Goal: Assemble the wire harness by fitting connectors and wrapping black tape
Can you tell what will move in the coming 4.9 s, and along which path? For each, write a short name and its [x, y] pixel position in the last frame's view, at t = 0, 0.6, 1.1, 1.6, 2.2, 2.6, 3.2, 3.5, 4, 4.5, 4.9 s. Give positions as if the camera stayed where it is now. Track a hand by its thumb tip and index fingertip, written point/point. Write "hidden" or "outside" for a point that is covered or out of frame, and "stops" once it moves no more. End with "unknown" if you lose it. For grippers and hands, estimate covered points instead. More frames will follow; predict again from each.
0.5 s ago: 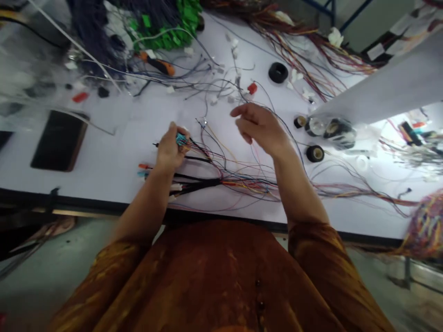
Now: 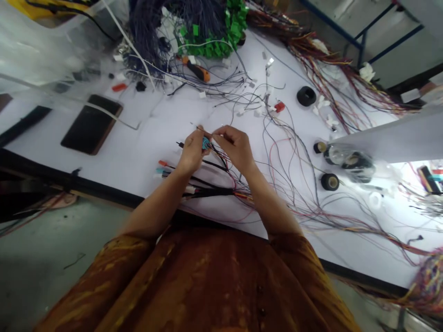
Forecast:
multicolored wire harness with connectors: [233, 189] [233, 190] [234, 189] [233, 189] [233, 189] [235, 193] [233, 187] [233, 195] [233, 191] [238, 198] [234, 192]
left hand: [202, 123]/[209, 138] [204, 120]/[209, 139] [206, 122]/[210, 140] [203, 123]/[211, 141] [212, 130]/[213, 145] [215, 134]/[204, 141] [202, 128]/[194, 134] [182, 158]/[176, 157] [163, 208]/[161, 206] [162, 175]/[163, 176] [222, 182]/[223, 183]
right hand: [212, 135]/[212, 140] [224, 152]/[225, 156] [217, 147]/[217, 153] [218, 148]/[220, 151] [217, 146]/[217, 151] [213, 156]/[211, 152] [221, 158]/[220, 163] [240, 171]/[237, 168] [202, 211]/[201, 214] [248, 195]/[244, 195] [245, 183]/[243, 184]

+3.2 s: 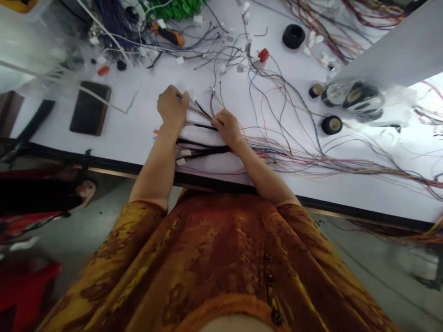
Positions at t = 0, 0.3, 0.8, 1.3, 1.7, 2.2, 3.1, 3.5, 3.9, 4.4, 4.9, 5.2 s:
left hand: [187, 93]/[181, 99] [173, 122]/[167, 121] [167, 170]/[165, 170] [152, 128]/[155, 131] [214, 136]/[216, 139] [222, 139]/[225, 139] [226, 134]/[223, 134] [223, 135]/[222, 132] [219, 132]/[222, 131] [229, 137]/[233, 138] [232, 139]/[230, 138] [230, 125]/[232, 125]
right hand: [213, 120]/[212, 126] [229, 121]/[226, 122] [203, 172]/[204, 176] [242, 147]/[239, 149] [240, 139]/[238, 142] [248, 135]/[245, 134] [256, 137]/[255, 131] [232, 140]/[227, 135] [232, 142]/[226, 143] [235, 148]/[229, 146] [245, 143]/[239, 138] [245, 143]/[246, 132]

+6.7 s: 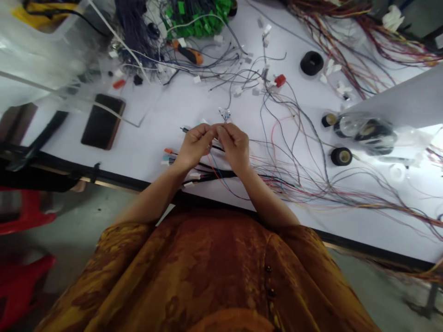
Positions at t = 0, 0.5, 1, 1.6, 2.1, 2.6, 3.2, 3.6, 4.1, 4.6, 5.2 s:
multicolored wire harness with connectors: [235, 173] [222, 175] [218, 175] [219, 174] [219, 174] [223, 175] [237, 170] [235, 171] [236, 173] [230, 171] [238, 174]
left hand: [218, 128]/[214, 139] [181, 143]/[184, 138] [189, 153]/[185, 146] [196, 155]/[194, 149] [201, 158]/[199, 152] [202, 156]/[200, 151] [198, 137]/[199, 128] [216, 114]/[210, 114] [223, 109]/[211, 119] [212, 109]/[200, 121] [229, 128]/[219, 139]
right hand: [221, 125]/[213, 132] [204, 147]/[207, 151] [201, 152]/[207, 158] [200, 154]/[205, 160] [204, 156]/[208, 161] [203, 156]/[204, 157] [216, 129]/[217, 137] [225, 129]/[219, 131] [223, 140]/[219, 138] [214, 139]/[213, 146] [224, 138]/[224, 146]

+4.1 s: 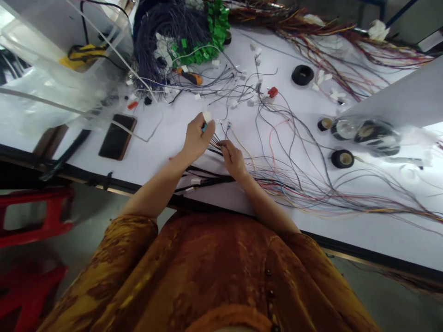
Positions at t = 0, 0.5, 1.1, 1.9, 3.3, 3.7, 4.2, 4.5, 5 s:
left hand: [218, 119]/[208, 128] [208, 120]/[198, 131] [224, 136]/[216, 146] [224, 135]/[216, 145] [217, 142]/[214, 149] [216, 142]/[215, 146] [217, 139]/[214, 148] stops
right hand: [221, 147]/[217, 145] [212, 146]/[212, 153] [221, 145]/[222, 153] [201, 107]/[210, 116] [270, 99]/[268, 99] [301, 53]/[305, 60] [223, 129]/[224, 131] [221, 145]/[221, 148] [210, 130]/[211, 134]

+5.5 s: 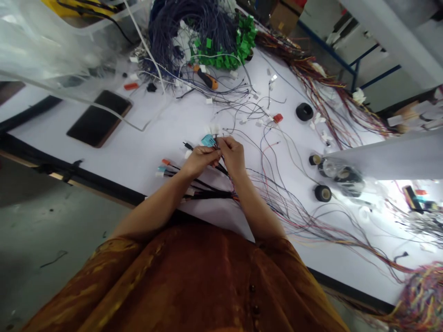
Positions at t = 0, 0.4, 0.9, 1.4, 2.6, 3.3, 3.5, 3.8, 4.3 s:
black tape roll with tan core: [323, 193] [323, 193] [323, 193] [323, 193] [226, 157] [230, 160] [225, 166] [224, 161] [215, 166]
left hand: [226, 152]/[218, 161] [225, 153]/[217, 162] [225, 158]/[221, 161] [211, 160]/[206, 161] [218, 162]/[214, 163] [220, 161]/[216, 162] [221, 157]/[217, 162] [229, 173]/[225, 172] [228, 156]/[224, 162]
right hand: [218, 139]/[215, 144] [223, 145]/[218, 147] [221, 160]/[219, 168] [302, 186]/[300, 181] [234, 158]/[232, 152] [237, 160]/[233, 160] [227, 173]/[227, 162] [226, 171]/[227, 166] [224, 191]/[226, 173]

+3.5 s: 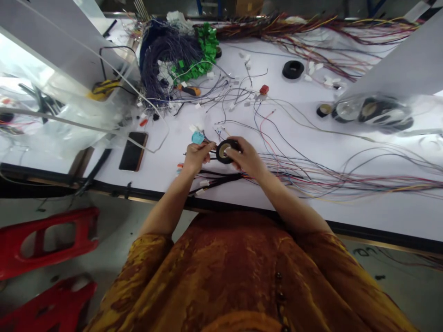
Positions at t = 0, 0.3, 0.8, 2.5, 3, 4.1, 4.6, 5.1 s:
black tape roll with tan core: [226, 151] [225, 147] [217, 154] [218, 154] [238, 154] [215, 166] [222, 145] [230, 147]
left hand: [217, 142]/[216, 149] [224, 151]/[223, 153] [219, 138]/[221, 146] unknown
right hand: [224, 153]/[223, 145] [224, 152]/[225, 149] [227, 168]/[225, 154] [226, 169]/[223, 165] [240, 152]/[238, 145] [218, 169]/[221, 157] [224, 146]/[228, 142] [238, 137]/[238, 143]

